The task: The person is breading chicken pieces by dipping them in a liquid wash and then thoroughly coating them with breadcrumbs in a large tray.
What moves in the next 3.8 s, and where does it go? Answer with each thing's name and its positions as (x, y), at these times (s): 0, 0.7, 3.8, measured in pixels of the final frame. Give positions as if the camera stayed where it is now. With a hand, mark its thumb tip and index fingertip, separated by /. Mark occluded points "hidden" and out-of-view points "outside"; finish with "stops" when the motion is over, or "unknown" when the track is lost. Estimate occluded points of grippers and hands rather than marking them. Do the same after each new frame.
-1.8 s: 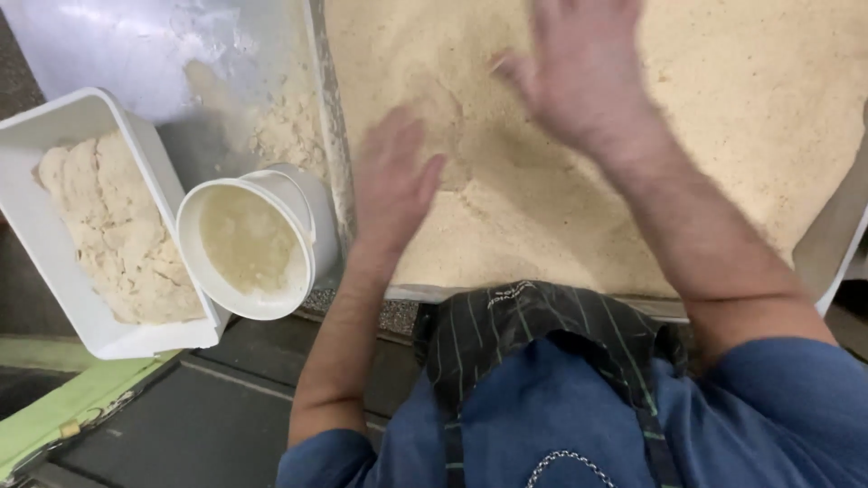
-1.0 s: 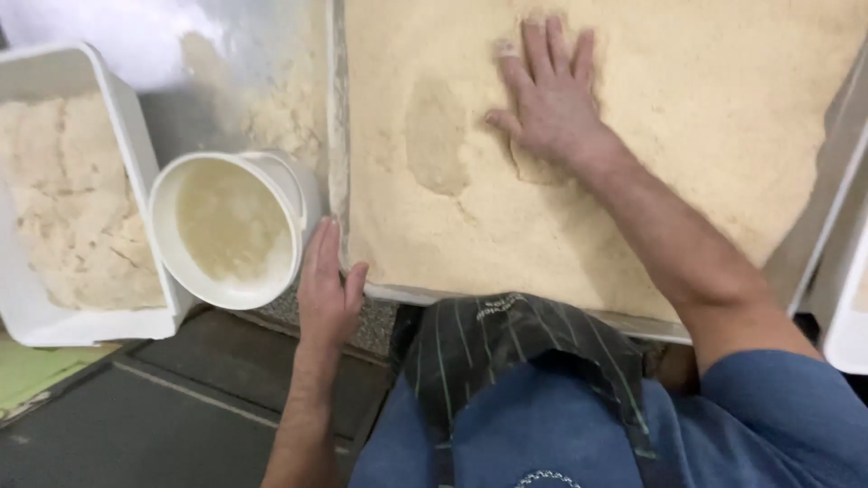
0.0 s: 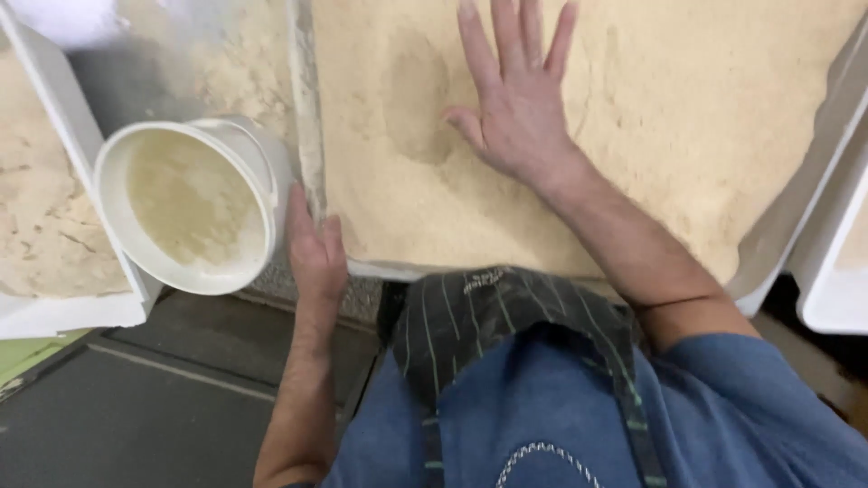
breadcrumb-coated chicken cutlet: (549, 108) (542, 102) (629, 173)
left hand: (333, 213)/(298, 184) (329, 211)/(297, 184) (318, 202)/(315, 203)
right hand: (444, 119)/(468, 20) (495, 125)/(524, 26) (747, 77)/(736, 38)

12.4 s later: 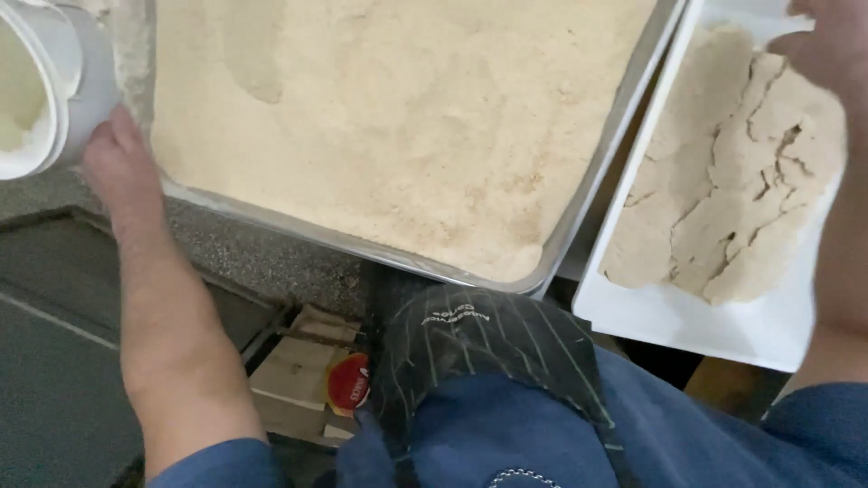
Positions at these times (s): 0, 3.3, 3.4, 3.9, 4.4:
right hand: (730, 36)/(749, 13) (315, 16)/outside (372, 21)/outside (331, 58)/outside outside

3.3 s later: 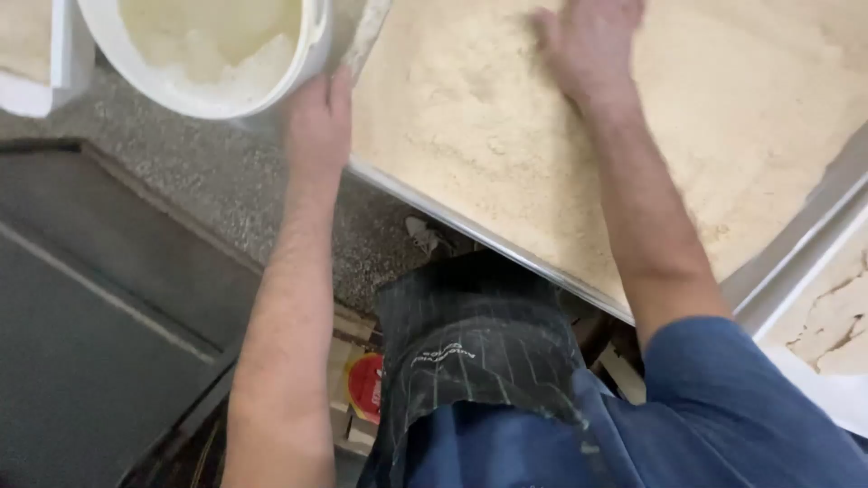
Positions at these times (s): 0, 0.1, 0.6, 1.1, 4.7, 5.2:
left hand: (348, 69)/(353, 103) (347, 65)/(353, 99) (349, 64)/(352, 99) (351, 74)/(351, 110) (339, 61)/(334, 98) (335, 69)/(328, 99)
right hand: (562, 27)/(599, 6) (630, 50)/(684, 20) (602, 79)/(669, 23) outside (592, 113)/(640, 45) unknown

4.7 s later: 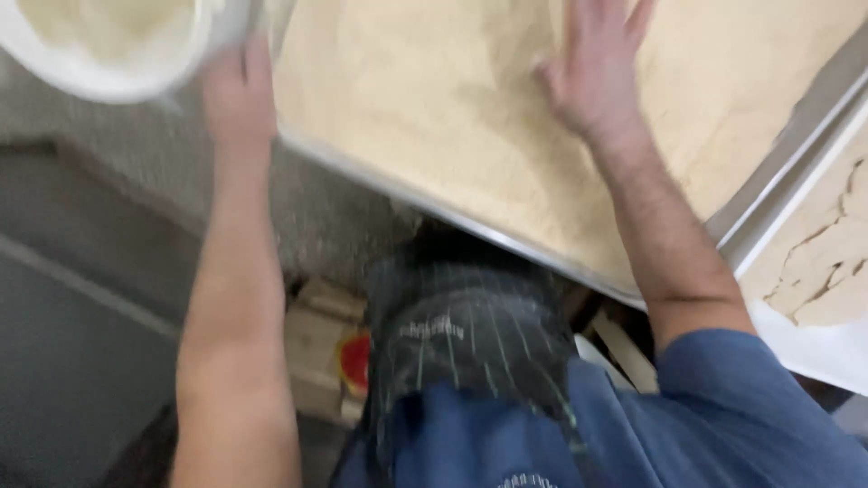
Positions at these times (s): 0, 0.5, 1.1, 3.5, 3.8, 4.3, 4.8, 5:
left hand: (259, 39)/(266, 81) (259, 49)/(262, 83) (251, 35)/(263, 81) (246, 71)/(224, 72) (265, 69)/(275, 95) (268, 62)/(285, 100) (270, 65)/(288, 97) (270, 64)/(288, 84)

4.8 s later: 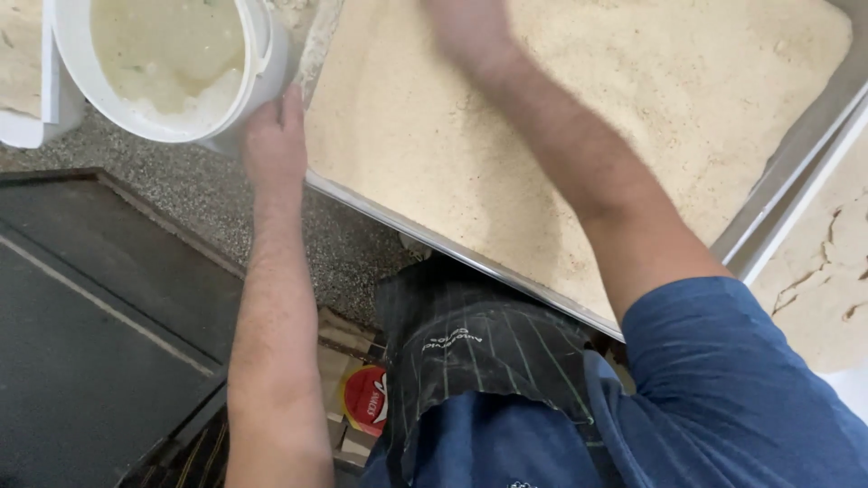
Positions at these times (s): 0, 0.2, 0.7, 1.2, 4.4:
left hand: (294, 91)/(308, 119) (294, 89)/(308, 108) (303, 93)/(307, 109) (115, 201)/(151, 189) (142, 18)/outside
right hand: (436, 52)/(420, 6) (608, 15)/outside (638, 140)/(675, 98) (498, 126)/(530, 77) unknown

